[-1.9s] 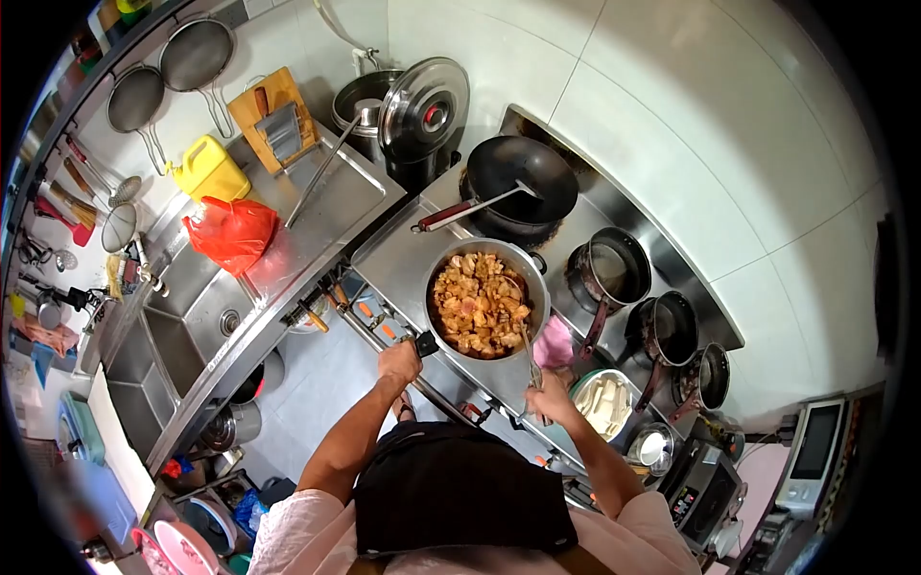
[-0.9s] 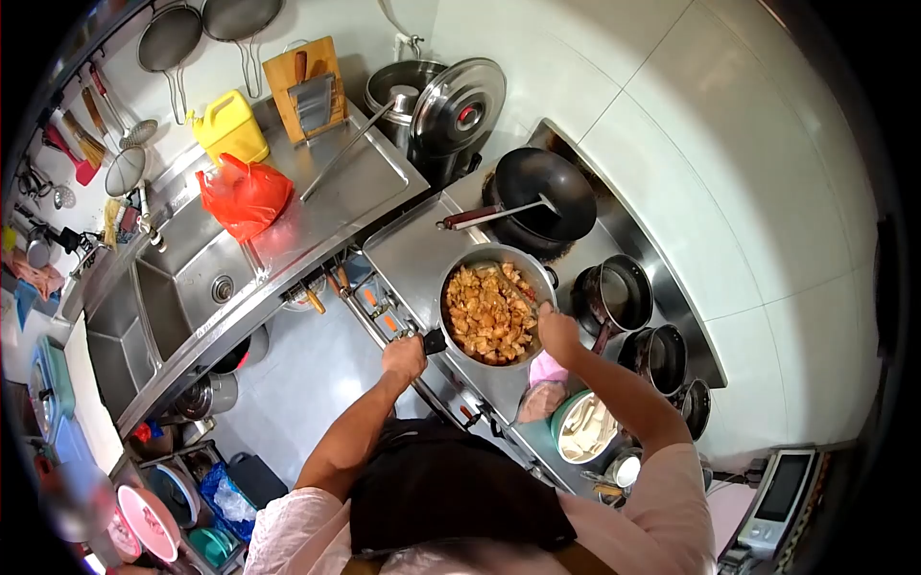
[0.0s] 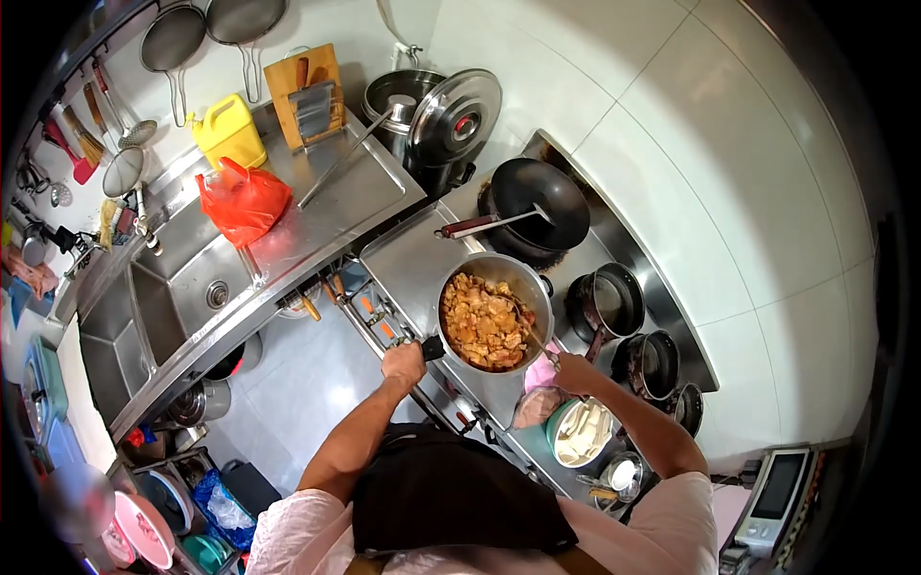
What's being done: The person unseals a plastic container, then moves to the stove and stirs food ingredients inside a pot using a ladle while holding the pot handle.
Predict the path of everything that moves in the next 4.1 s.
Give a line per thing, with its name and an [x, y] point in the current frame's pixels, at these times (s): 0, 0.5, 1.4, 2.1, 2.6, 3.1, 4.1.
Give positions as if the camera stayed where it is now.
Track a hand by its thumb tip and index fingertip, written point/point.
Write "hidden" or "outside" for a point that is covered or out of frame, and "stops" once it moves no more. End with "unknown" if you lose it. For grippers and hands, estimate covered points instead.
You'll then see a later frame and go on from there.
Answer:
long-handled metal ladle: [534, 335] [523, 300] [529, 359] [516, 371] [531, 351] [534, 320] [543, 326]
right hand: [553, 378]/[562, 370] [544, 337]/[552, 332] [537, 377]/[546, 374] [513, 382]/[519, 385] [532, 391]/[540, 393] [556, 369]/[569, 359] [556, 343]/[558, 339]

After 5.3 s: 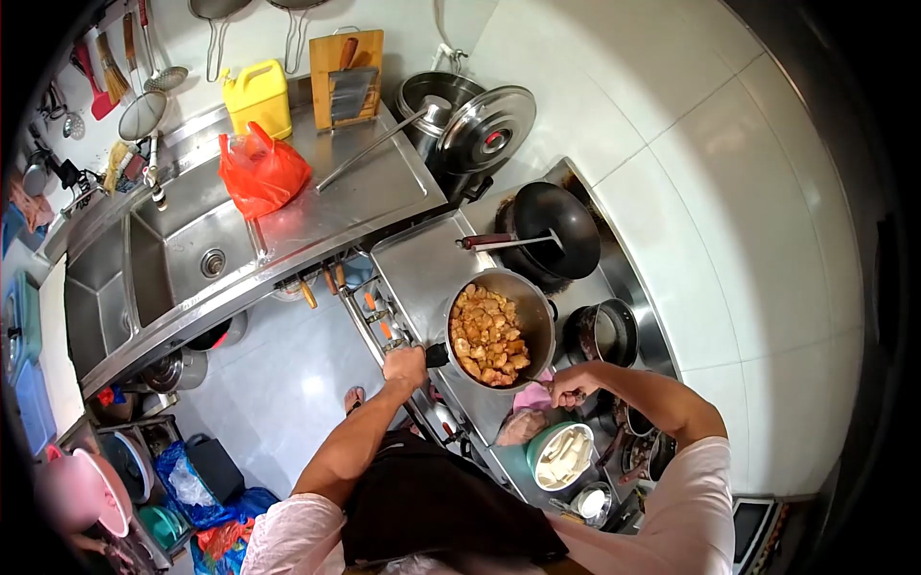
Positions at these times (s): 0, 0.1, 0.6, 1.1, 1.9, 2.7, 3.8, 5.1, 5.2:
long-handled metal ladle: [535, 379] [528, 384] [509, 390] [504, 393] [525, 381] [490, 357] [553, 356] [505, 389] [504, 389]
right hand: [552, 407]/[560, 401] [546, 409]/[556, 402] [508, 405]/[518, 405] [495, 405]/[506, 410] [517, 416]/[519, 422] [511, 396]/[519, 389] [584, 396]/[593, 390] [508, 405]/[510, 424] [505, 404]/[505, 422]

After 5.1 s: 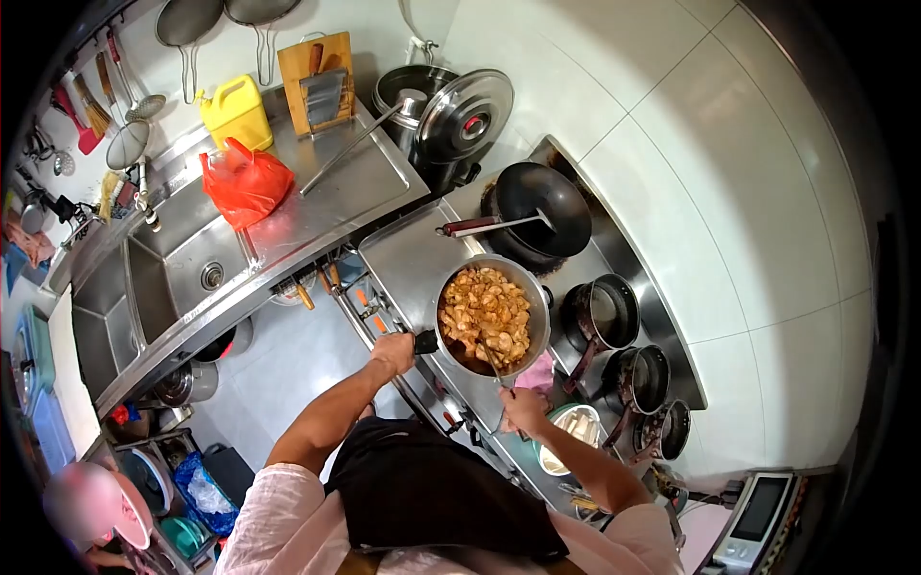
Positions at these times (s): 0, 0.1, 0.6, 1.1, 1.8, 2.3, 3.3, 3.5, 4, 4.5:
long-handled metal ladle: [497, 374] [496, 373] [497, 363] [493, 332] [543, 368] [516, 376] [480, 328] [484, 346] [522, 369] [510, 328]
right hand: [501, 390]/[505, 409] [498, 389]/[500, 407] [500, 402]/[499, 417] [497, 355]/[499, 372] [570, 398]/[584, 409] [527, 398]/[542, 400] [491, 365]/[502, 371] [504, 381]/[518, 381] [541, 404]/[553, 404] [529, 369]/[544, 368]

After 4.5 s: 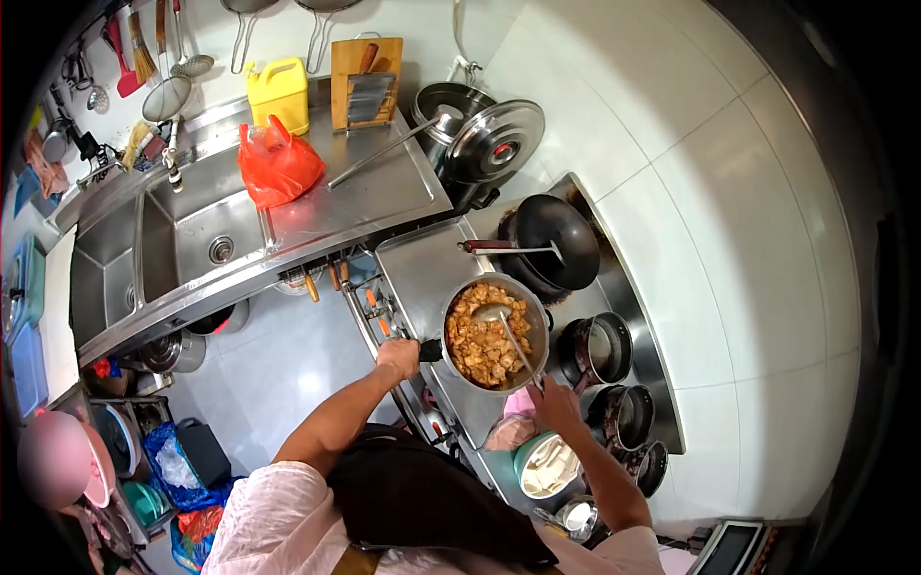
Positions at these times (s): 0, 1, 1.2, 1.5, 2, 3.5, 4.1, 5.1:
long-handled metal ladle: [517, 346] [519, 349] [518, 359] [527, 345] [525, 340] [528, 374] [532, 345] [528, 368]
right hand: [529, 387]/[543, 389] [522, 381]/[528, 387] [522, 405]/[533, 403] [534, 392]/[549, 394] [535, 364]/[542, 357] [527, 403]/[539, 405] [548, 396]/[559, 387] [541, 409]/[550, 400]

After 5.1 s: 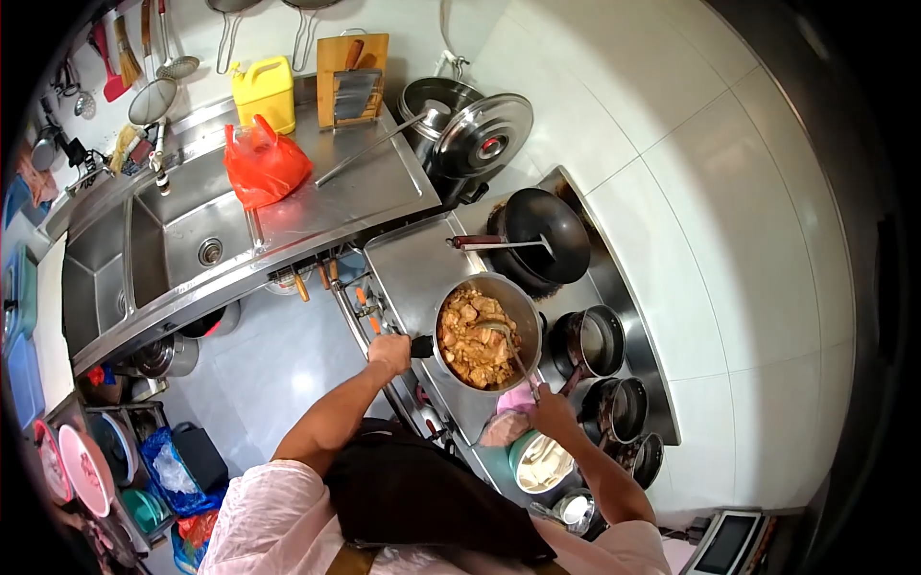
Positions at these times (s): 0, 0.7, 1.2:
long-handled metal ladle: [520, 364] [488, 390] [458, 357]
right hand: [533, 405]/[543, 395] [504, 416]/[504, 424] [460, 383]/[464, 391]

